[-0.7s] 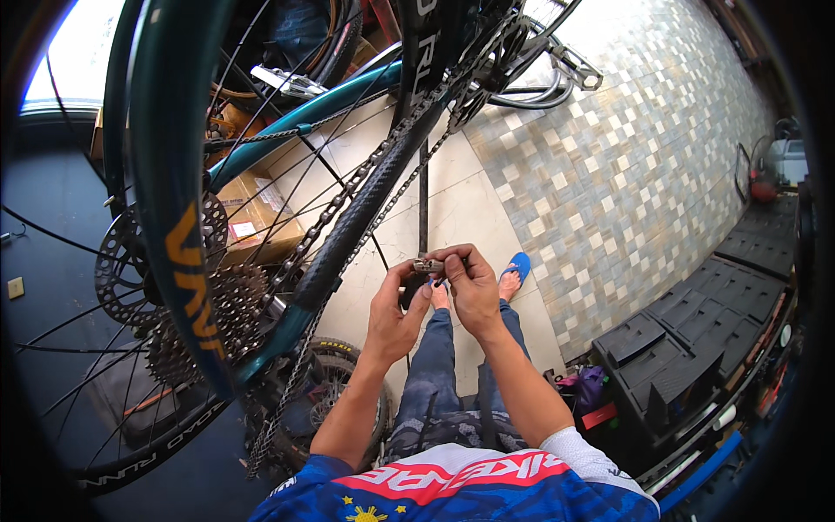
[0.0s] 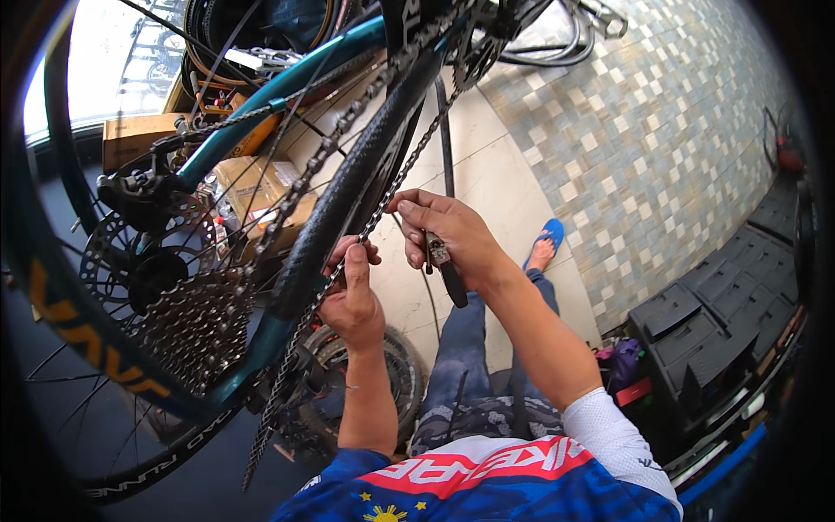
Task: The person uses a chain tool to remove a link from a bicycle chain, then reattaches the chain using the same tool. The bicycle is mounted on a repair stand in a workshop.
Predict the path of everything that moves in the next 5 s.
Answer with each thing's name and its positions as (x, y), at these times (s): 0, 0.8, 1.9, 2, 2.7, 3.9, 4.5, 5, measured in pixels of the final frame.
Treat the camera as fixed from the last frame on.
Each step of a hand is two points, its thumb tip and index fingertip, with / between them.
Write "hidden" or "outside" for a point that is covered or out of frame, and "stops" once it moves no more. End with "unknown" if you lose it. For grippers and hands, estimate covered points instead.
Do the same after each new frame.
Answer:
metal chain tool with black handle: (442, 264) (422, 290) (435, 274) (437, 273) (436, 270) (443, 277) (438, 272) (545, 361)
silver bicycle chain: (365, 235) (353, 259) (390, 238) (391, 236) (382, 276) (387, 320) (399, 312) (392, 203)
left hand: (351, 248)/(352, 244) (346, 254)/(356, 261) (387, 237)/(387, 239) (387, 238)/(387, 240) (385, 245)/(386, 234) (386, 258)/(402, 243) (390, 245)/(395, 232) (386, 230)/(394, 218)
right hand: (406, 197)/(389, 213) (373, 249)/(370, 240) (389, 223)/(398, 231) (390, 224)/(399, 232) (390, 211)/(396, 223) (400, 229)/(397, 228) (402, 222)/(395, 220) (553, 308)/(539, 308)

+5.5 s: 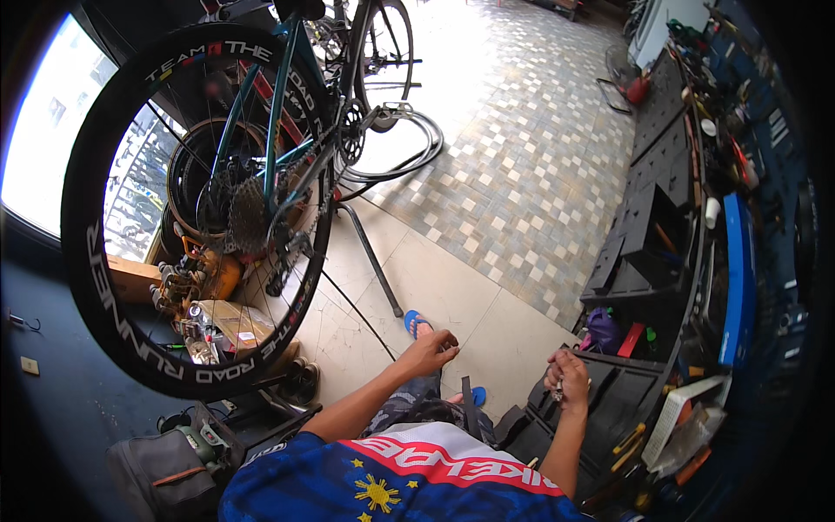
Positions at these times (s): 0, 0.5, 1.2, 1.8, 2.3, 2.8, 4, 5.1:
metal chain tool with black handle: (557, 389) (626, 495) hidden hidden hidden hidden hidden hidden
left hand: (455, 349)/(452, 344) (490, 411)/(479, 406) (480, 382)/(484, 367) (546, 301)/(562, 284) (726, 289)/(722, 340) (731, 377)/(716, 410) (537, 289)/(531, 281) (410, 118)/(387, 139)
right hand: (560, 352)/(551, 362) (636, 489)/(627, 492) (676, 422)/(678, 419) (689, 364)/(702, 360) (730, 397)/(732, 402) (724, 409)/(724, 405) (711, 324)/(692, 342) outside

